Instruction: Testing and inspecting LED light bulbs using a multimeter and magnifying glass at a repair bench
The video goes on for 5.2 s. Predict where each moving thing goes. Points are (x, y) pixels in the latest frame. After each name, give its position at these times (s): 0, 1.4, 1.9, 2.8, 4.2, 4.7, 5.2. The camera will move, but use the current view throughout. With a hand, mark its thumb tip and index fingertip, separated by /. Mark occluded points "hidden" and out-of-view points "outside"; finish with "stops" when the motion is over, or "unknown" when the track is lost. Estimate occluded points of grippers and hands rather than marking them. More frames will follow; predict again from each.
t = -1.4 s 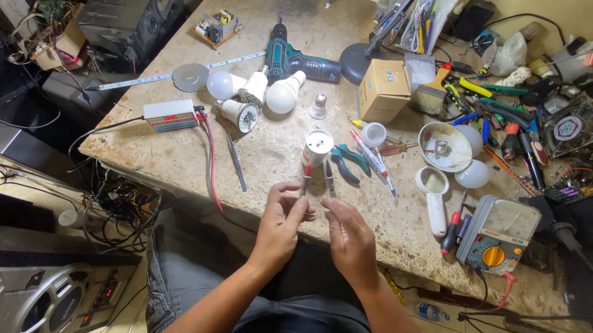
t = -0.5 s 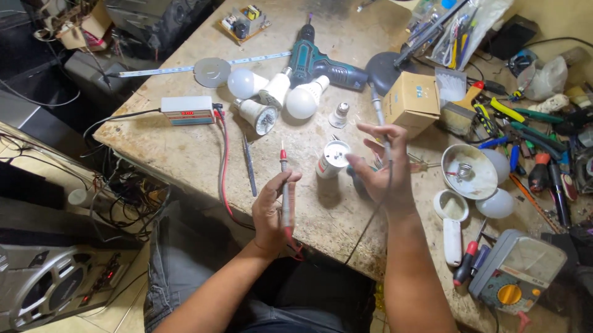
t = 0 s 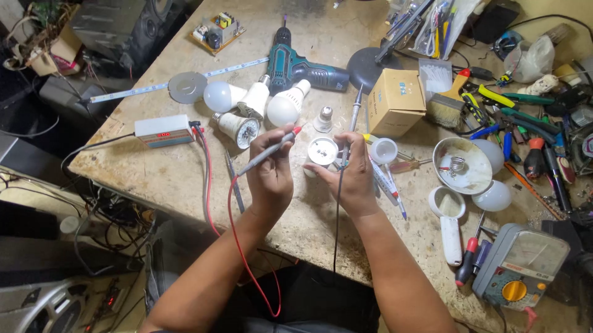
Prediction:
red-tipped test probe: (267, 153) (286, 137) stops
black-tipped test probe: (352, 130) (376, 139) (371, 154) (365, 159) (366, 160) (365, 159) (369, 161)
left hand: (287, 143)/(284, 135) (305, 135)/(305, 132) (305, 136)/(305, 135) (306, 135)/(305, 137) (300, 135)/(302, 141) (304, 135)/(304, 138) (297, 135)/(299, 144)
right hand: (310, 165)/(342, 137) (360, 138)/(372, 123) (348, 138)/(351, 131) (340, 146)/(341, 141) stops

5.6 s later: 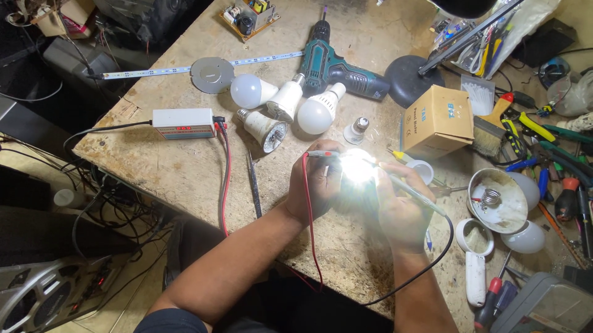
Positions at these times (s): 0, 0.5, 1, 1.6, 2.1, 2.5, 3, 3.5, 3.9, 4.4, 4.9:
left hand: (335, 152)/(338, 161) (346, 155)/(346, 154) (348, 155)/(347, 155) (353, 160)/(350, 159) (353, 160)/(351, 159) (348, 159)/(347, 161) (343, 160)/(347, 158) (328, 159)/(343, 157) (335, 161)/(345, 156) (348, 159)/(346, 157) (350, 159)/(349, 157)

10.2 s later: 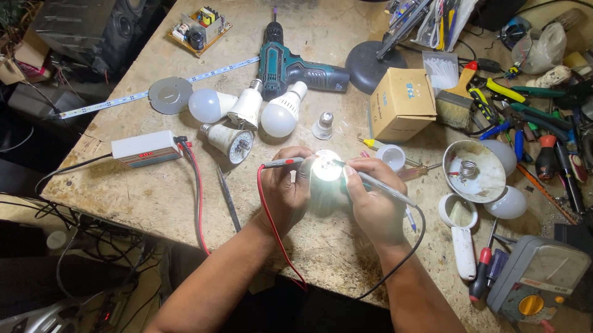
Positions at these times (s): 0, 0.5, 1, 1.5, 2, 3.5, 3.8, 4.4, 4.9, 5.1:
red-tipped test probe: (285, 162) (277, 162) (270, 161) (265, 162) (274, 198) (257, 207) (262, 207) stops
black-tipped test probe: (380, 186) (387, 185) (384, 184) (390, 182) (344, 217) (283, 212) stops
white LED bulb without dome: (326, 167) (326, 167) (326, 167) (326, 167) (326, 167) (340, 162) (370, 160) (359, 168) (379, 162) (387, 158)
left hand: (309, 158)/(308, 160) (307, 157)/(307, 162) (309, 157)/(306, 160) (296, 152)/(296, 147) (284, 175)/(285, 169) (285, 231)/(274, 213) (289, 233)/(274, 216) (285, 231)/(274, 220) (298, 201)/(290, 189) (254, 144)/(239, 129)
right hand: (349, 167)/(347, 166) (354, 172)/(350, 165) (354, 169)/(347, 164) (365, 160)/(367, 155) (325, 195)/(326, 192) (324, 179)/(358, 143) (374, 170)/(399, 137) (340, 188)/(393, 152) (353, 172)/(411, 147) (362, 167)/(414, 144)

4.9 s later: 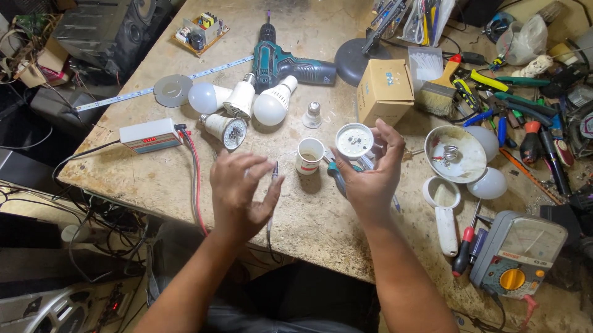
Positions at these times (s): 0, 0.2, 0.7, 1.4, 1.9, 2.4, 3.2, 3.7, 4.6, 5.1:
red-tipped test probe: (245, 177) (245, 177) (238, 182) (114, 208) (112, 176) stops
black-tipped test probe: (273, 183) (273, 183) (273, 183) (259, 187) (206, 178) stops
white LED bulb without dome: (355, 142) (363, 139) (306, 196) (265, 219) (209, 201) (328, 111) (282, 97) (284, 98) (303, 98) (310, 97)
white magnifying glass: (443, 207) (443, 207) (443, 207) (443, 207) (443, 207) (443, 207) (443, 207) (443, 207) (438, 210) (453, 142)
left hand: (279, 175)/(272, 164) (236, 121)/(222, 106) (243, 198)/(232, 190) (119, 221)/(110, 220) (116, 191)/(102, 190) (306, 149)/(279, 111) (309, 86)/(277, 79) (311, 88)/(280, 76) (330, 94)/(308, 80) (337, 101)/(313, 81)
right hand: (332, 151)/(380, 124) (340, 147)/(384, 123) (300, 216)/(289, 177) (267, 234)/(247, 220) (212, 217)/(191, 200) (295, 126)/(339, 80) outside outside (434, 227)/(449, 211) (434, 169)/(459, 140)

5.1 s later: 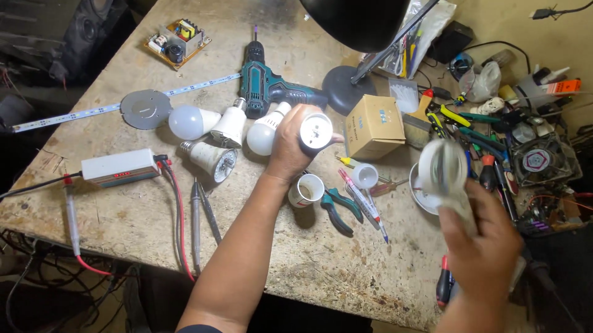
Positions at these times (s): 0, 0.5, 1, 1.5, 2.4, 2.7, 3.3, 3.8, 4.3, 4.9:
white magnifying glass: (450, 187) (349, 168) (351, 185) (352, 186) (336, 186) (340, 192) (346, 187) (352, 183) (340, 189) (339, 188)
left hand: (345, 140)/(322, 118) (339, 138)/(329, 123) (331, 132)/(329, 126) (334, 130)/(328, 125) (352, 148)/(326, 132) (352, 148)/(326, 132) (327, 127)/(328, 125) (328, 128)/(327, 126) (344, 141)/(326, 131) (351, 147)/(330, 131)
right hand: (436, 213)/(457, 186) (343, 177)/(362, 160) (344, 195)/(369, 179) (346, 197)/(372, 180) (331, 200)/(352, 176) (333, 204)/(357, 184) (339, 200)/(365, 182) (345, 195)/(371, 178) (335, 201)/(358, 181) (333, 200)/(356, 179)

